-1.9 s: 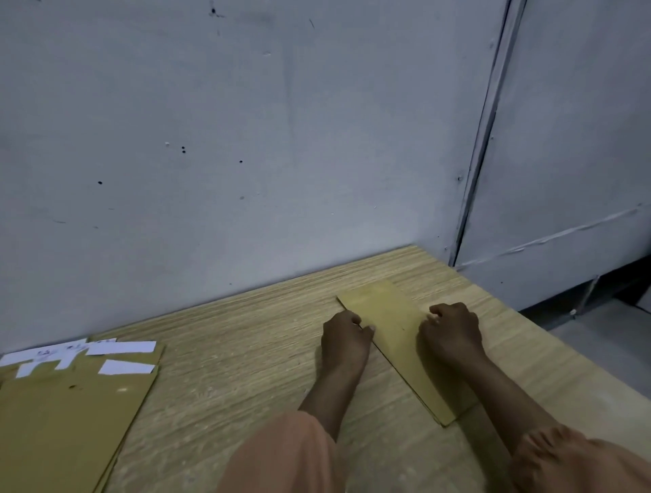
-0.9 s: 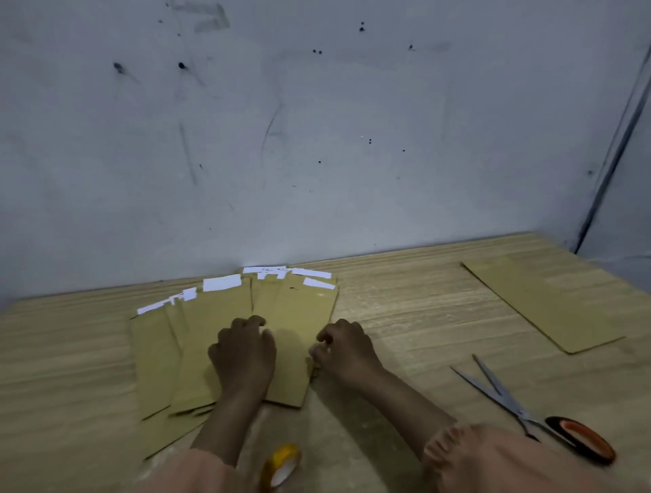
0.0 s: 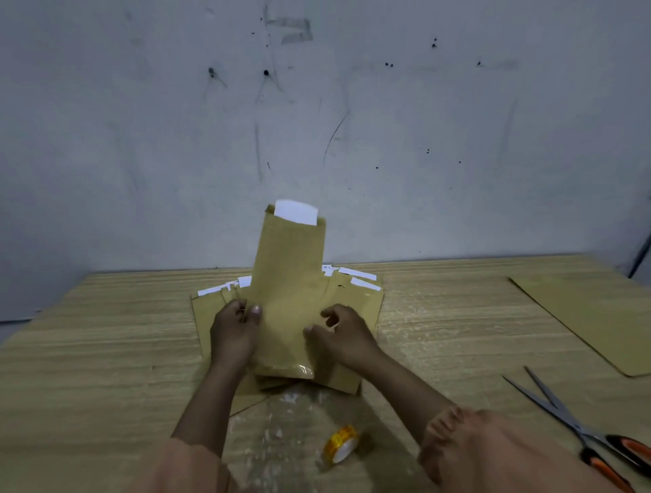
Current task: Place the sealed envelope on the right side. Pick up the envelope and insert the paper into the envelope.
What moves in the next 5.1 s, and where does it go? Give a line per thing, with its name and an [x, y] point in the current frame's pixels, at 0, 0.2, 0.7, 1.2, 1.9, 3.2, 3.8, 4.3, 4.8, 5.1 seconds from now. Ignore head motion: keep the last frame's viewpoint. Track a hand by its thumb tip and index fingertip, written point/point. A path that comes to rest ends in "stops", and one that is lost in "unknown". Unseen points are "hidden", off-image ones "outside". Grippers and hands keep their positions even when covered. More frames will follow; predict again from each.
brown envelope with paper inside: [286, 295] [306, 299] [434, 472] outside outside outside outside outside outside outside
white folded paper: [296, 212] [331, 206] [447, 302] [473, 352] [474, 358] [458, 382] [454, 379] [460, 393] [454, 386] [450, 382]
left hand: [253, 307]/[249, 306] [271, 301]/[275, 302] [402, 369]/[400, 393] [466, 398]/[470, 399] [457, 363]/[454, 406] [452, 375]/[442, 413] [448, 370]/[439, 407] [464, 381]/[461, 421] [480, 384]/[481, 413] [464, 371]/[461, 408]
right hand: [305, 321]/[320, 310] [345, 276]/[348, 283] [455, 372]/[447, 368] [517, 382]/[523, 407] [514, 388]/[498, 366] [495, 436]/[459, 381] [493, 431]/[452, 365] [500, 445]/[449, 367] [481, 425]/[448, 366] [497, 424]/[457, 360]

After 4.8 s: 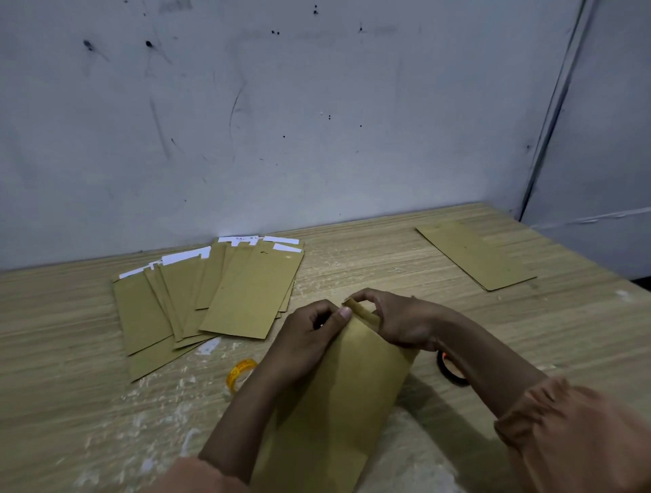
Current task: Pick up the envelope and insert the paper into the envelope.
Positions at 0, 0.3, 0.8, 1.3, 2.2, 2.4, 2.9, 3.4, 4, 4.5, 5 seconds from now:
brown envelope with paper inside: [332, 407] [331, 404] [334, 403] [370, 414] [355, 408] [339, 407] [335, 407] [370, 408] [373, 414] [372, 422] [374, 425]
white folded paper: [355, 320] [351, 317] [346, 312] [353, 333] [355, 329] [354, 334] [353, 333] [348, 331] hidden hidden hidden
left hand: [347, 305]/[349, 327] [337, 298]/[330, 326] [323, 297]/[324, 318] [333, 319]/[335, 323] [335, 310]/[349, 317] [338, 310]/[352, 316] [329, 305]/[339, 304] [332, 318]/[333, 320] [329, 329]/[340, 323] [345, 356]/[343, 352] [346, 367]/[342, 354]
right hand: [358, 341]/[338, 300] [368, 336]/[343, 294] [359, 317]/[357, 310] [367, 325]/[364, 324] [370, 330]/[353, 316] [373, 343]/[349, 320] [356, 326]/[351, 320] [358, 324]/[356, 321] [393, 364]/[375, 350] [367, 357]/[366, 358] [367, 350]/[349, 320]

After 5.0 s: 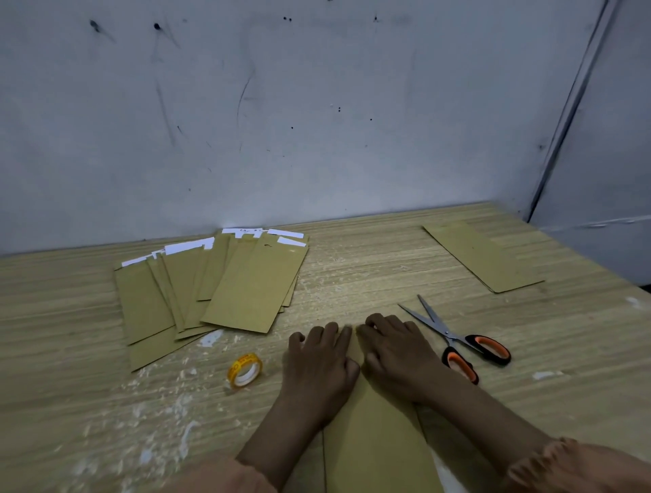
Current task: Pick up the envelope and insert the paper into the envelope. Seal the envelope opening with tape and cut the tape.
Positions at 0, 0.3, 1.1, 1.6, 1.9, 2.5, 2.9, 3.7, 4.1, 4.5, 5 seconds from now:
brown envelope with paper inside: [376, 425] [355, 420] [349, 403] [354, 407] stops
yellow tape roll: [244, 371] [244, 371] [244, 371] [244, 371] [245, 368] [267, 348] [295, 343] [312, 341] [325, 328] [320, 306] [326, 304]
left hand: [349, 365]/[345, 351] [353, 347]/[350, 312] [275, 302]/[284, 292] [239, 347]/[236, 349] [254, 357]/[244, 359] [271, 355]/[273, 353] [296, 358]/[307, 348] [315, 355]/[317, 344] [334, 334]/[327, 323] [344, 296]/[329, 313] [336, 281]/[317, 303]
right hand: [371, 349]/[353, 317] [367, 343]/[354, 314] [363, 317]/[358, 304] [307, 335]/[300, 323] [289, 341]/[281, 331] [303, 335]/[294, 324] [328, 325]/[316, 304] [341, 323]/[341, 329] [358, 316]/[357, 324] [374, 299]/[372, 312] [386, 297]/[384, 308]

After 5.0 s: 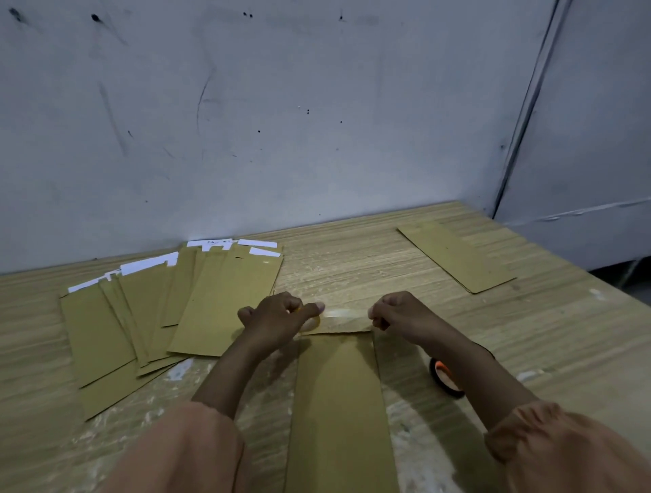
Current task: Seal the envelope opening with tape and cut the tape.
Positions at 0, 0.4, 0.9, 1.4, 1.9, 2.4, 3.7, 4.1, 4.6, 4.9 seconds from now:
brown envelope with paper inside: [339, 417] [339, 417] [339, 417] [341, 417] [342, 418] [342, 419] [344, 418] [344, 417] [347, 413] [354, 415]
yellow tape roll: [307, 321] [294, 310] [292, 316] [292, 320] [297, 324] hidden hidden hidden hidden hidden
left hand: [316, 295]/[297, 320] [312, 304]/[293, 317] [304, 308]/[289, 330] [311, 317]/[292, 333] [306, 320]/[290, 334] [306, 317]/[290, 330] [305, 323]/[293, 325] [305, 322]/[293, 324] [307, 314]/[289, 334] [295, 322]/[275, 332]
right hand: [369, 308]/[368, 320] [374, 312]/[377, 324] [369, 321]/[374, 329] [366, 325]/[384, 331] [363, 326]/[380, 332] [357, 327]/[375, 329] [369, 334]/[398, 319] [363, 303]/[365, 304] [313, 327]/[320, 329] [310, 334]/[323, 335]

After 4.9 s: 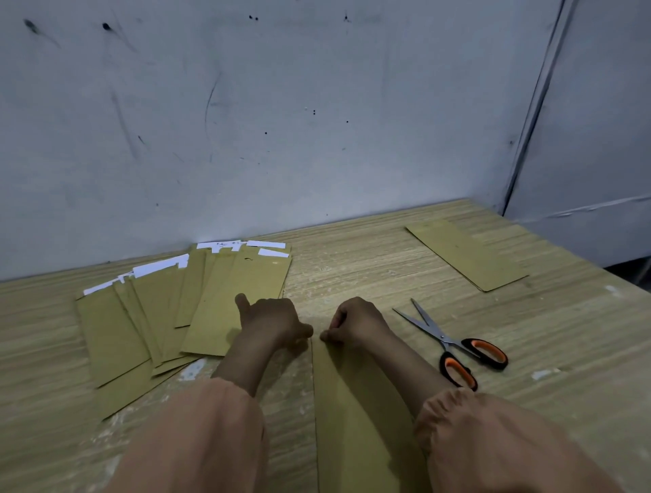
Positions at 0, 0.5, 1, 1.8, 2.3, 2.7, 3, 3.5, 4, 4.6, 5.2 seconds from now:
brown envelope with paper inside: [366, 415] [368, 415] [380, 407] [384, 412] [401, 434] stops
black and orange scissors: [447, 341] [447, 341] [447, 341] [447, 341] [465, 353] [478, 365] [466, 368] [397, 415] [367, 420] [342, 396] [336, 390]
left hand: [305, 322]/[286, 331] [306, 322]/[289, 326] [306, 321]/[288, 336] [303, 322]/[283, 333] [297, 315]/[289, 343] [296, 316]/[284, 342] [300, 326]/[284, 348] [289, 318]/[280, 343] [290, 315]/[279, 346] [293, 317]/[279, 346] [287, 316]/[275, 345]
right hand: [320, 333]/[333, 334] [313, 333]/[329, 334] [314, 332]/[328, 329] [313, 335]/[328, 332] [444, 332]/[444, 321] [448, 354]/[460, 336] [427, 342]/[439, 325] [348, 379]/[354, 396] [341, 352]/[332, 405] [321, 339]/[315, 384] [314, 341]/[314, 382]

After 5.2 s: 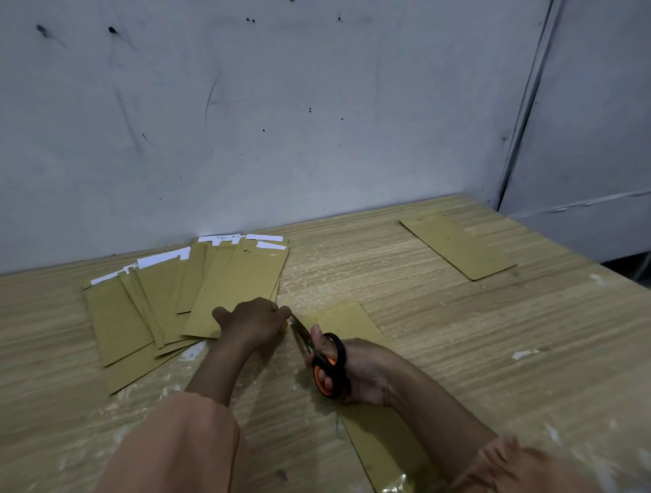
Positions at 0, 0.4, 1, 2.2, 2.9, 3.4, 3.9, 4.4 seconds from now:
brown envelope with paper inside: [380, 405] [380, 405] [380, 405] [380, 405] [381, 386] [382, 384] [379, 384] [386, 369]
black and orange scissors: [318, 355] [318, 355] [316, 358] [319, 349] [433, 317] [439, 317] stops
left hand: [282, 303]/[271, 330] [278, 303]/[271, 320] [262, 415]/[255, 397] [274, 294]/[292, 300] [324, 322]/[307, 311] [323, 327]/[316, 317] [335, 325]/[324, 304] [351, 273]/[353, 282]
right hand: [305, 321]/[305, 360] [308, 323]/[308, 358] [303, 328]/[300, 365] [321, 310]/[308, 371] [424, 329]/[441, 317] [371, 317]/[375, 312] [357, 323]/[365, 320] [376, 276]/[374, 277]

